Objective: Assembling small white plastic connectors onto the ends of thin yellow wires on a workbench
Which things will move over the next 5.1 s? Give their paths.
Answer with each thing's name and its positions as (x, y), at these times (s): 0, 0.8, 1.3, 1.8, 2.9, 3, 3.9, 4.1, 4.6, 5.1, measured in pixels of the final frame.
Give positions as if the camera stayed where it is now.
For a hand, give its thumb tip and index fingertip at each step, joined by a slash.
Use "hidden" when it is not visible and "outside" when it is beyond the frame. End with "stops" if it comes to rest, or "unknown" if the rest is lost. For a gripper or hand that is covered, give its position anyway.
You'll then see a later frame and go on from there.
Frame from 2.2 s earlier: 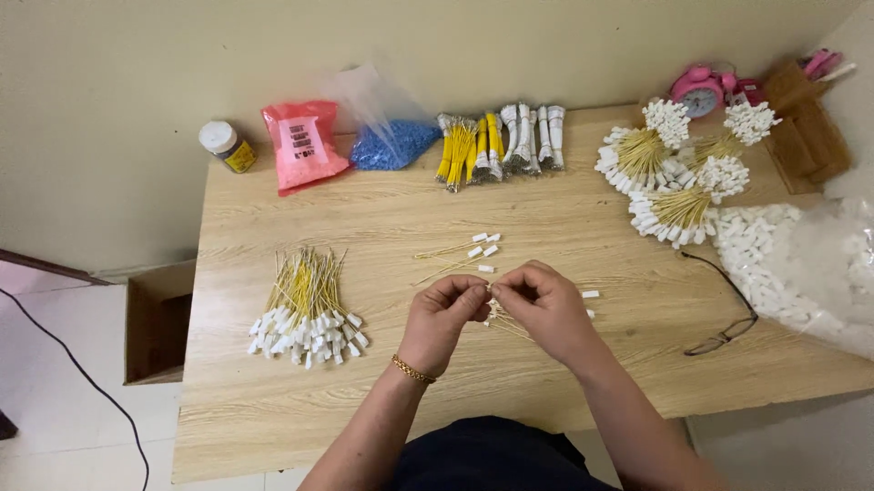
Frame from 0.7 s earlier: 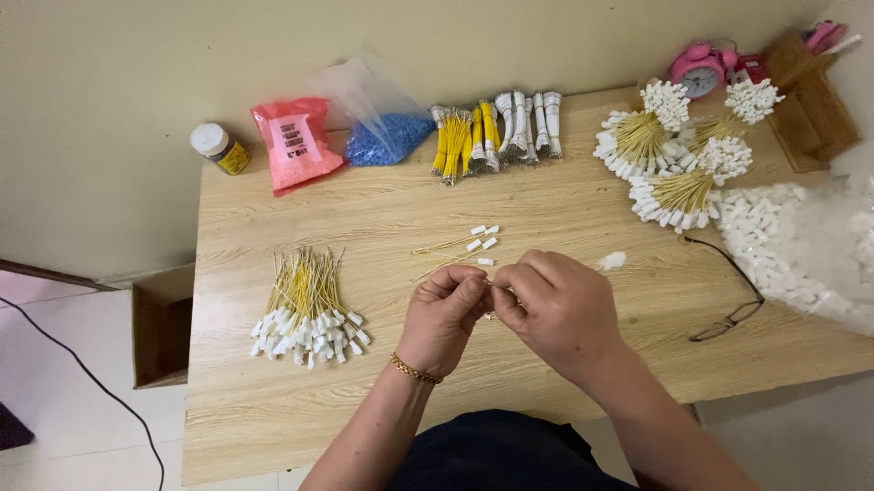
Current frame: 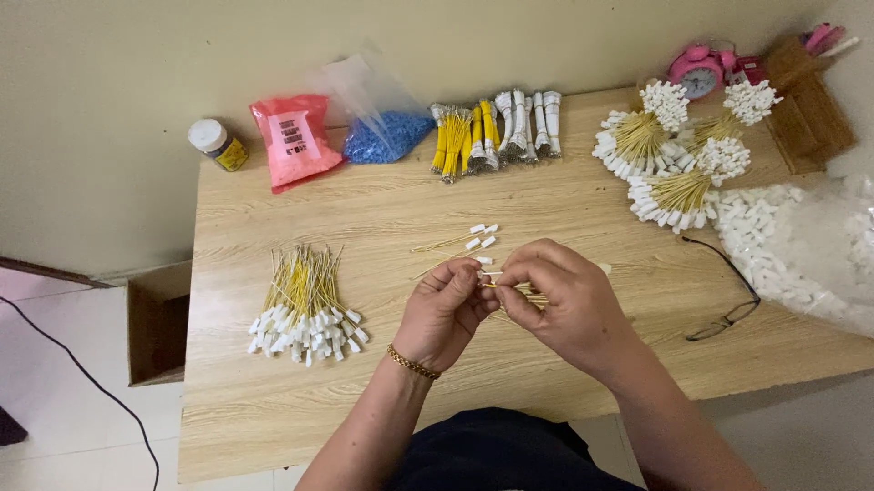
yellow wire with white connector: (533, 282) (546, 277) (547, 274) (543, 273) (530, 313) (531, 317) (527, 328) (527, 328) hidden hidden
yellow wire with white connector: (455, 258) (455, 258) (455, 258) (455, 258) (461, 260) (462, 263) (511, 250) (508, 253) (510, 280) (512, 286)
left hand: (467, 270)/(477, 268) (477, 276)/(483, 273) (474, 276)/(478, 273) (475, 275)/(479, 273) (459, 273)/(458, 265) (466, 274)/(465, 269) (476, 262)/(483, 259) (451, 266)/(454, 266) (468, 282)/(466, 283) (428, 332)/(413, 329)
right hand: (501, 283)/(503, 284) (514, 274)/(518, 284) (511, 273)/(516, 283) (510, 272)/(514, 280) (495, 309)/(497, 306) (494, 310)/(495, 306) (531, 252)/(523, 235) (557, 245)/(551, 231) (477, 282)/(478, 284) (480, 288)/(483, 286)

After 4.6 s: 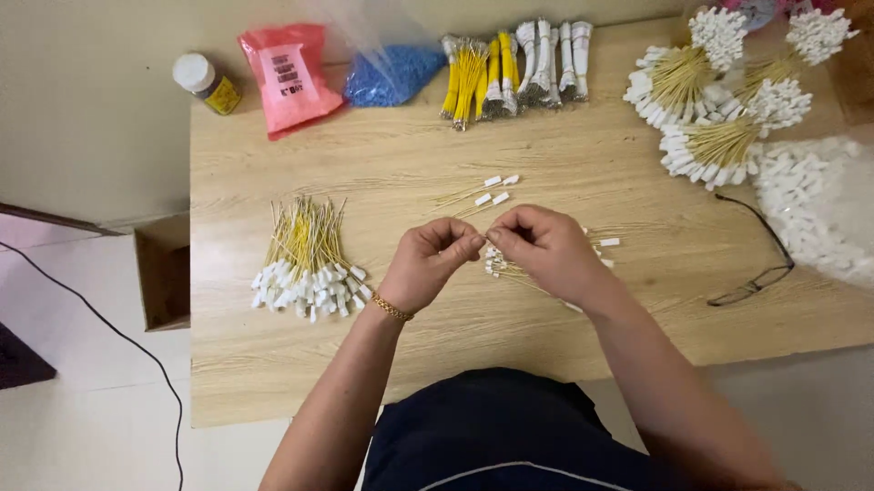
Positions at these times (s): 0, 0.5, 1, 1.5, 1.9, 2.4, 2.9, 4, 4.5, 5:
yellow wire with white connector: (530, 239) (531, 244) (528, 240) (551, 242) (555, 243) (566, 239) (561, 245) (581, 238) (569, 241) (543, 258)
tiny white plastic connector: hidden hidden (460, 245) (492, 232) (497, 235) (501, 238) (498, 240) (504, 239) (500, 245) hidden
left hand: (482, 239)/(480, 240) (437, 289)/(421, 284) (459, 240)/(454, 230) (489, 236)/(493, 225) (491, 239)/(497, 227) (493, 242)/(502, 230) (491, 241)/(500, 231) (495, 242)/(502, 230) (495, 249)/(499, 240) (490, 256)/(492, 252)
right hand: (493, 240)/(494, 242) (495, 245)/(498, 244) (502, 240)/(504, 238) (518, 241)/(525, 240) (520, 241)/(524, 239) (528, 238)/(528, 246) (520, 239)/(514, 243) (528, 238)/(533, 248) (511, 244)/(520, 252) (502, 257)/(506, 254)

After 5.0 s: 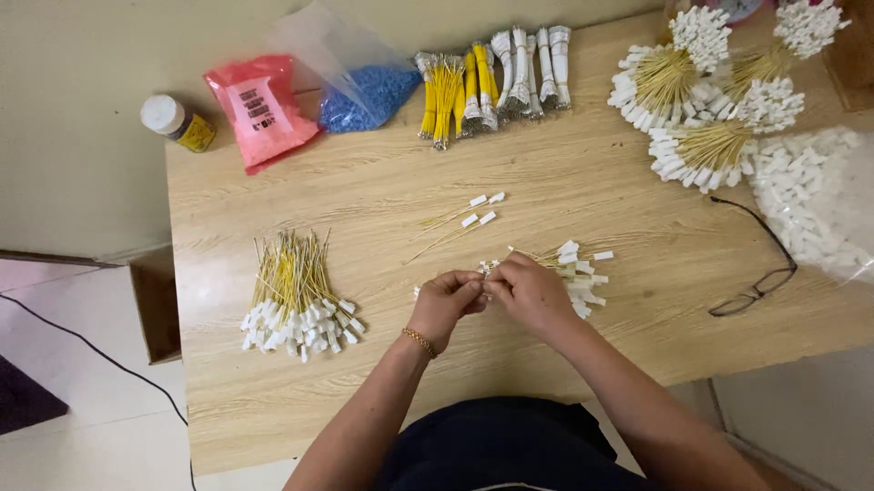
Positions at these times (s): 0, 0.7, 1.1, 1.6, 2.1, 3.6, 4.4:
yellow wire with white connector: (531, 289) (533, 290) (532, 322) (532, 322) hidden hidden hidden
yellow wire with white connector: (445, 235) (448, 233) (472, 240) (501, 253) (510, 288) (528, 295) (550, 300)
tiny white plastic connector: hidden hidden hidden hidden hidden (461, 267) (478, 277)
left hand: (478, 284)/(481, 279) (449, 236)/(444, 238) (468, 238)/(464, 235) (433, 271)/(437, 269) (457, 279)/(458, 282) (446, 264)/(462, 255) (465, 271)/(482, 267)
right hand: (490, 288)/(494, 284) (499, 273)/(505, 266) (486, 239)/(483, 227) (565, 218)/(558, 233) (469, 283)/(470, 289) (489, 294)/(493, 297) (507, 292)/(507, 304)

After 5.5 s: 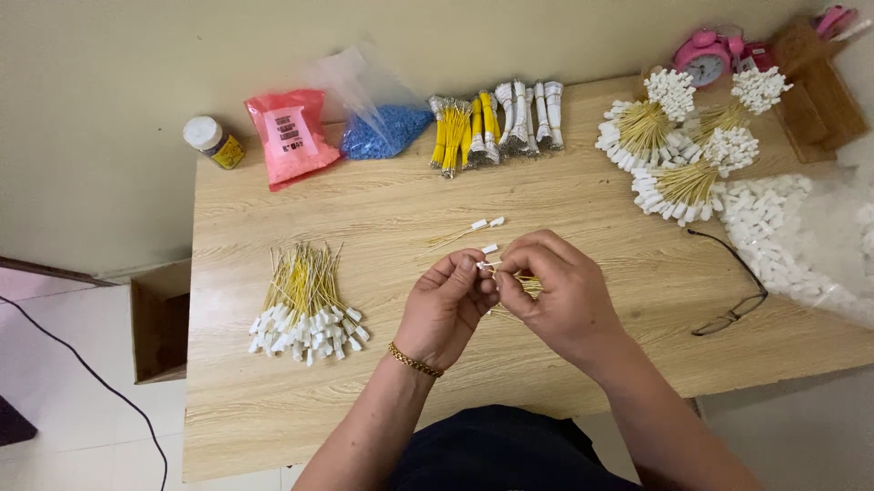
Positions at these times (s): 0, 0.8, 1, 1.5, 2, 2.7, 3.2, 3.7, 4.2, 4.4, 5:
yellow wire with white connector: (537, 274) (546, 274) (536, 291) (533, 307) (528, 316) hidden hidden hidden hidden hidden hidden
yellow wire with white connector: (463, 255) (463, 255) (463, 255) (467, 255) (490, 244) (503, 282) (503, 279) (516, 274) (533, 285) (539, 285) (544, 281)
tiny white plastic connector: hidden hidden hidden hidden hidden hidden hidden (445, 273) (476, 272) (482, 276) (488, 282)
left hand: (469, 259)/(482, 259) (480, 266)/(491, 263) (481, 275)/(484, 273) (463, 268)/(455, 264) (478, 267)/(478, 255) (466, 285)/(468, 284) (433, 303)/(426, 291) (444, 278)/(439, 271) (467, 270)/(482, 263) (470, 272)/(488, 266) (479, 279)/(491, 271)
right hand: (501, 269)/(504, 275) (507, 262)/(505, 274) (500, 280)/(505, 284) (497, 298)/(499, 293) (502, 253)/(497, 246) (471, 281)/(470, 279) (477, 284)/(475, 281) (487, 277)/(487, 273) (500, 280)/(504, 283) (504, 279)/(505, 285) (509, 276)/(506, 286)

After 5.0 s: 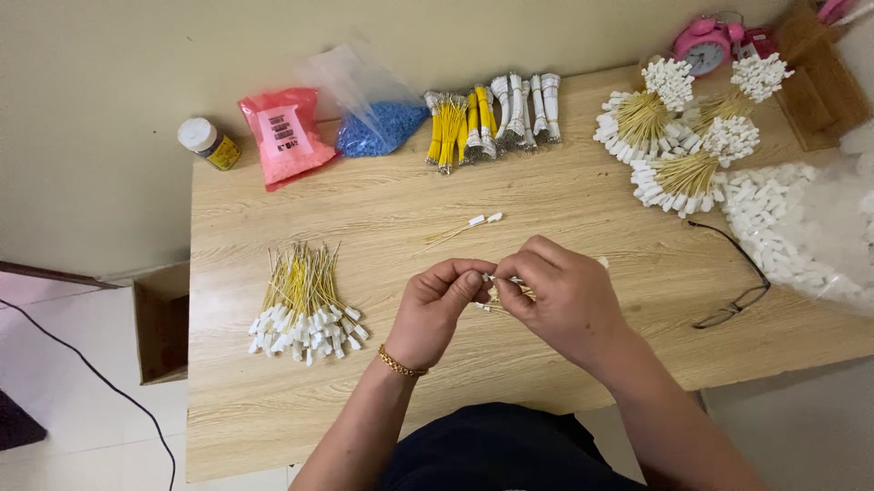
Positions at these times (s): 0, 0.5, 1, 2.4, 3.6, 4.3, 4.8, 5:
yellow wire with white connector: (541, 276) (536, 273) (536, 275) (547, 281) (529, 321) (529, 321) hidden hidden
yellow wire with white connector: (453, 230) (453, 230) (453, 230) (453, 230) (459, 226) (482, 269) (484, 278) (508, 277)
left hand: (477, 274)/(489, 266) (470, 264)/(480, 258) (466, 261)/(476, 255) (476, 269)/(485, 264) (466, 230)/(463, 228) (480, 268)/(490, 274) (469, 275)/(471, 280) (468, 273)/(472, 279)
right hand: (506, 271)/(503, 281) (497, 280)/(495, 279) (499, 275)/(512, 275) (501, 262)/(501, 278) (508, 258)/(510, 248) (509, 265)/(498, 252) (497, 264)/(494, 252) (479, 272)/(477, 275)

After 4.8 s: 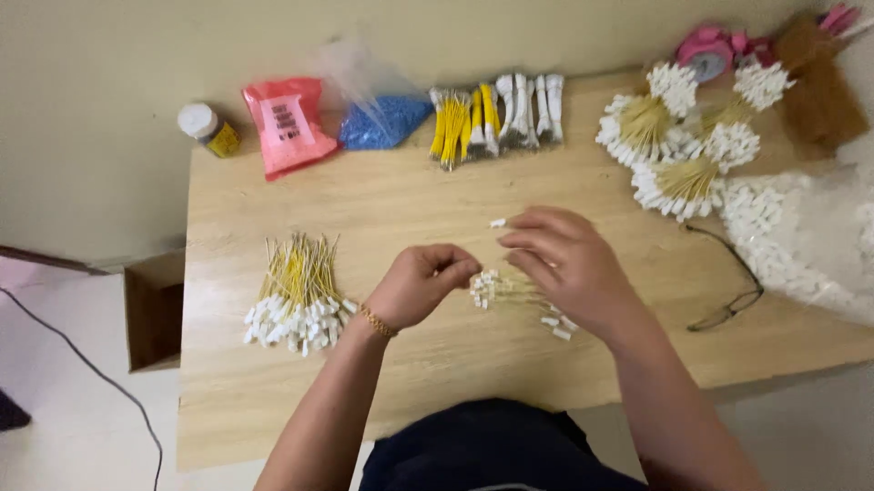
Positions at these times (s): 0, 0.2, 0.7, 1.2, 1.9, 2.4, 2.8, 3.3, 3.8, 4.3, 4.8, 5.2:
yellow wire with white connector: (493, 269) (517, 269) (527, 268) (529, 261) (555, 261) (561, 261) (545, 263) (542, 261) (551, 259) (548, 271) (545, 299) (533, 319)
yellow wire with white connector: (467, 228) (467, 228) (467, 228) (467, 228) (467, 228) (467, 228) (467, 228) (467, 228) (467, 228) (467, 228) (476, 233) (514, 238)
tiny white plastic connector: hidden hidden hidden (447, 246) (487, 256) (493, 260) (491, 255) (488, 254) (492, 255) (498, 265) hidden hidden
left hand: (476, 266)/(477, 271) (475, 264)/(478, 271) (426, 294)/(414, 291) (449, 248)/(445, 242) (476, 251)/(488, 247) (481, 253)/(487, 252) (480, 252)/(489, 250) (475, 251)/(485, 244) (480, 252)/(487, 245) (492, 268)/(496, 264) (474, 244)/(466, 232) (500, 243)/(498, 244)
right hand: (507, 255)/(504, 243) (487, 263)/(485, 266) (499, 266)/(498, 267) (498, 266)/(500, 261) (515, 255)/(516, 264) (524, 257)/(516, 266) (509, 257)/(506, 254) (508, 257)/(511, 263) (513, 251)/(514, 259) (510, 261)/(516, 267) (504, 296)/(508, 288) (524, 228)/(526, 210)

